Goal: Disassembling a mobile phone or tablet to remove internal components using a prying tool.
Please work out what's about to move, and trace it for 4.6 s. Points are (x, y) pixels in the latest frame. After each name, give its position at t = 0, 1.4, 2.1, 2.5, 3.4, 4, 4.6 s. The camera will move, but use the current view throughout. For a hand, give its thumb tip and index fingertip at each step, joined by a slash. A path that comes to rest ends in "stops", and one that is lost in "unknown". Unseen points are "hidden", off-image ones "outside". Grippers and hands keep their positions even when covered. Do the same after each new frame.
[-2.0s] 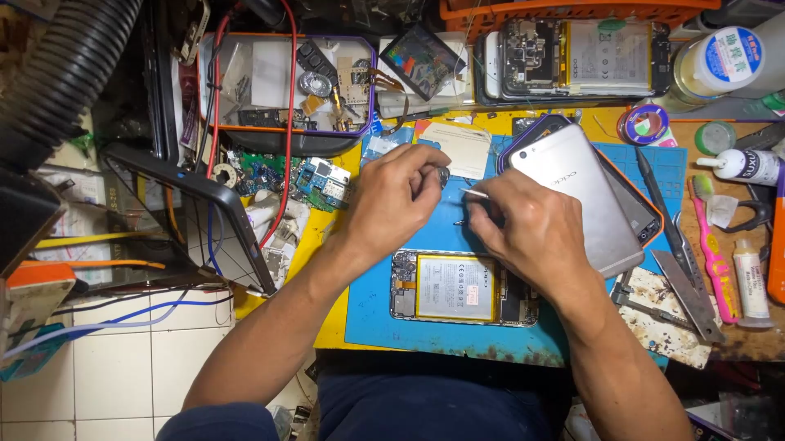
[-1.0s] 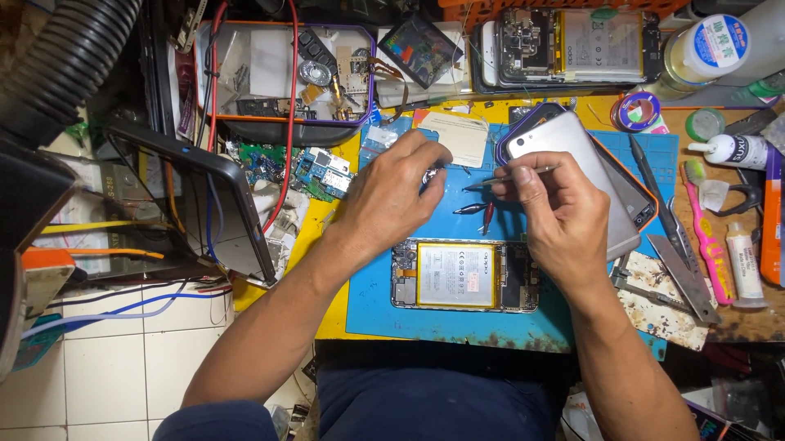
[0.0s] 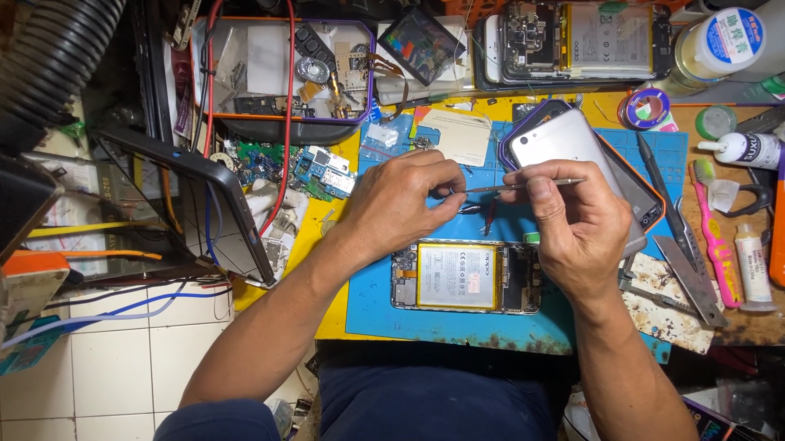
opened phone with exposed battery: (466, 277) (466, 277) (466, 277) (466, 277) (441, 285) (435, 287) (442, 283)
thin metal prying tool: (518, 186) (509, 193) (462, 228) (434, 249) hidden hidden hidden
small oval speaker component: (440, 192) hidden (434, 175) stops
left hand: (459, 194)/(455, 194) (462, 205)/(457, 195) (407, 224)/(411, 216) (404, 297)/(394, 279) (401, 291)/(395, 271) (387, 270)/(379, 248) (395, 255)/(410, 242)
right hand: (535, 177)/(528, 176) (522, 182)/(521, 181) (472, 244)/(485, 217) (433, 252)/(433, 223) (393, 246)/(386, 222) (392, 249)/(373, 226) (404, 266)/(401, 220)

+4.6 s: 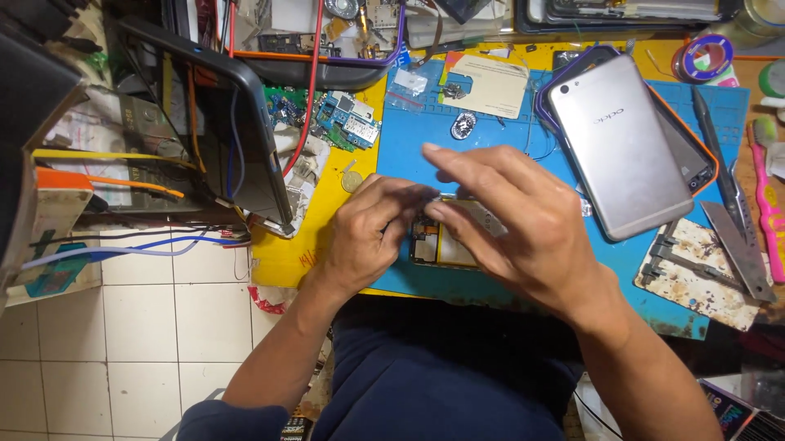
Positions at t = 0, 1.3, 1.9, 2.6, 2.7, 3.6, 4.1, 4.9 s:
opened phone with exposed battery: (464, 243) (459, 248) (459, 247) (480, 242) (476, 239) (438, 239) (437, 233) (438, 198)
left hand: (418, 204)/(434, 190) (426, 251)/(419, 222) (426, 251)/(421, 221) (459, 287)/(446, 189) (450, 294)/(429, 189) (434, 299)/(430, 253) (469, 356)/(477, 350) (457, 252)/(440, 137)
right hand: (429, 206)/(429, 152) (410, 190)/(393, 162) (416, 197)/(398, 167) (493, 285)/(505, 204) (500, 287)/(526, 224) (476, 251)/(465, 182) (471, 219)/(439, 176) (514, 254)/(505, 204)

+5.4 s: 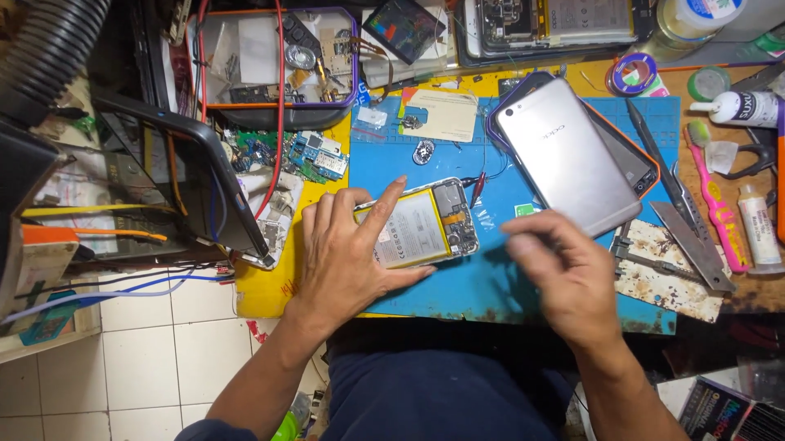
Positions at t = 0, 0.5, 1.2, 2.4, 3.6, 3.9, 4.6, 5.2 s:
opened phone with exposed battery: (410, 228) (409, 233) (408, 236) (396, 232) (395, 236) (394, 236) (393, 234) (403, 242)
thin metal prying tool: (521, 235) (522, 244) (507, 249) (494, 248) (478, 252) (476, 253) (485, 254) (518, 240)
left hand: (435, 274)/(402, 180) (433, 276)/(403, 188) (433, 279)/(403, 189) (444, 279)/(452, 269) (441, 293)/(446, 277) (440, 292)/(444, 276) (440, 292)/(449, 269) (378, 164)/(371, 132)
right hand: (516, 240)/(504, 229) (505, 254)/(513, 215) (498, 251)/(506, 237) (480, 249)/(483, 218) (476, 267)/(469, 229) (470, 266)/(470, 229) (479, 260)/(490, 218) (500, 248)/(515, 207)

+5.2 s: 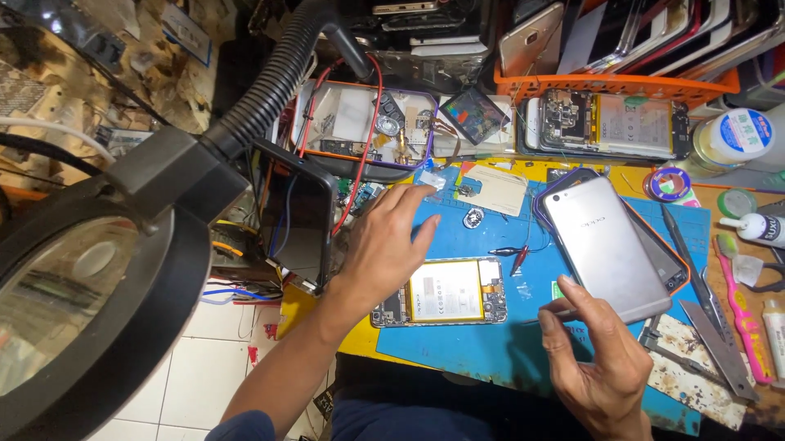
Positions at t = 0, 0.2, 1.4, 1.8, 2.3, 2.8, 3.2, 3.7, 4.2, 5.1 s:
small oval speaker component: (473, 217) (473, 217) (505, 238) (509, 245) (510, 247) (506, 242) (507, 253) (513, 238) (509, 240) (513, 245)
left hand: (437, 220)/(435, 192) (476, 231)/(466, 198) (497, 236)/(500, 222) (499, 235)/(502, 227) (497, 237)/(503, 228) (494, 232)/(500, 222) (501, 243)/(510, 236) (505, 237)/(512, 212) (505, 243)/(512, 220) (505, 243)/(517, 223)
right hand: (543, 316)/(563, 281) (544, 313)/(564, 280) (520, 241)/(518, 226) (529, 238)/(519, 233) (529, 240)/(520, 238) (533, 244)/(525, 235) (526, 245)/(528, 226) (527, 238)/(528, 221) (523, 240)/(525, 223) (538, 235)/(529, 228)

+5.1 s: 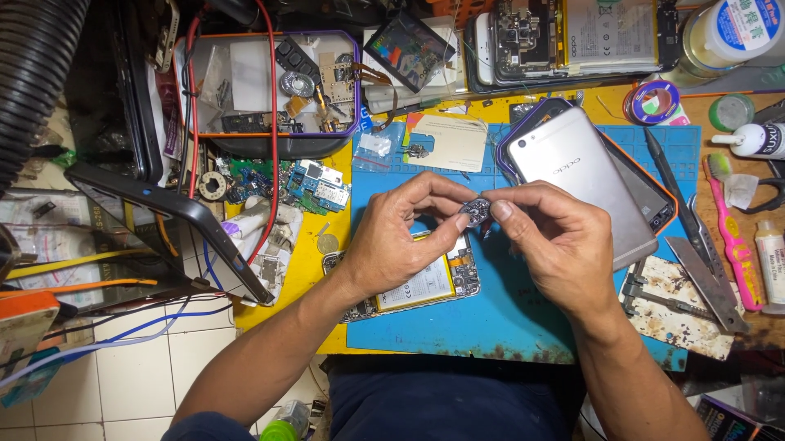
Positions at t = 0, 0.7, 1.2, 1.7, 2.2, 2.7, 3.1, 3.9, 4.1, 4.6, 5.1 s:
thin metal prying tool: hidden hidden hidden hidden hidden hidden hidden (507, 193) (492, 184) (477, 188) (478, 198)
small oval speaker component: (475, 212) (474, 213) (476, 218) (474, 208) (474, 214) (442, 186) (417, 183) (414, 197) stops
left hand: (461, 220)/(472, 194) (462, 219)/(471, 194) (470, 227)/(477, 202) (465, 217)/(472, 195) (467, 220)/(475, 207) (438, 201)/(447, 182) (410, 187)/(418, 169) (425, 199)/(420, 180) (426, 197)/(419, 178) (427, 192)/(423, 172) (433, 194)/(431, 183)
right hand: (499, 203)/(489, 195) (493, 209)/(487, 196) (493, 212)/(490, 203) (494, 209)/(499, 200) (481, 207)/(490, 208) (482, 211)/(490, 212) (474, 202)/(469, 196) (508, 191)/(523, 185) (493, 186)/(495, 170) (487, 193)/(486, 179) (491, 202)/(495, 188)

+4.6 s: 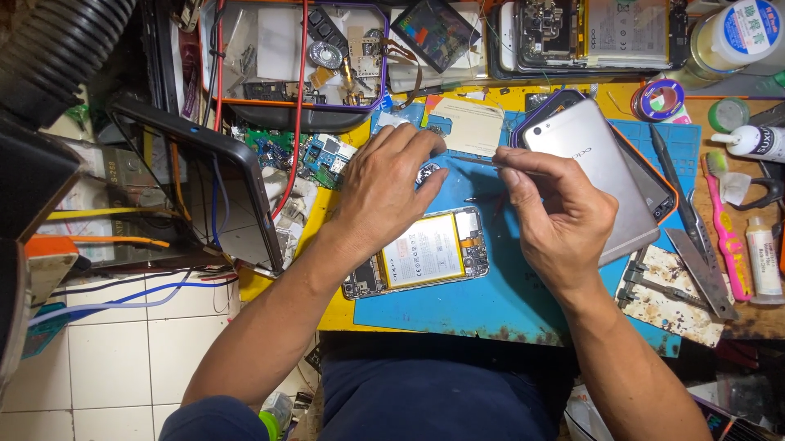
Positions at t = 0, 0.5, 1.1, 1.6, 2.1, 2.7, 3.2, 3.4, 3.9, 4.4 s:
thin metal prying tool: (500, 164) (501, 174) (505, 175) (509, 175) (525, 172) (531, 176) (524, 189) (519, 192) (525, 243) (510, 238)
left hand: (444, 172)/(441, 151) (450, 173)/(449, 162) (451, 170)/(450, 168) (453, 170)/(453, 168) (458, 172)/(456, 168) (463, 173)/(462, 167) (469, 180)/(465, 176) (472, 184)/(466, 178) (475, 219)/(463, 200) (468, 222)/(460, 204)
right hand: (510, 169)/(510, 155) (514, 177)/(518, 165) (518, 177)/(522, 166) (524, 176)/(530, 168) (535, 169)/(541, 166) (542, 172)/(551, 171) (531, 189)/(544, 183) (531, 192)/(545, 187) (519, 242)/(529, 213) (496, 236)/(504, 211)

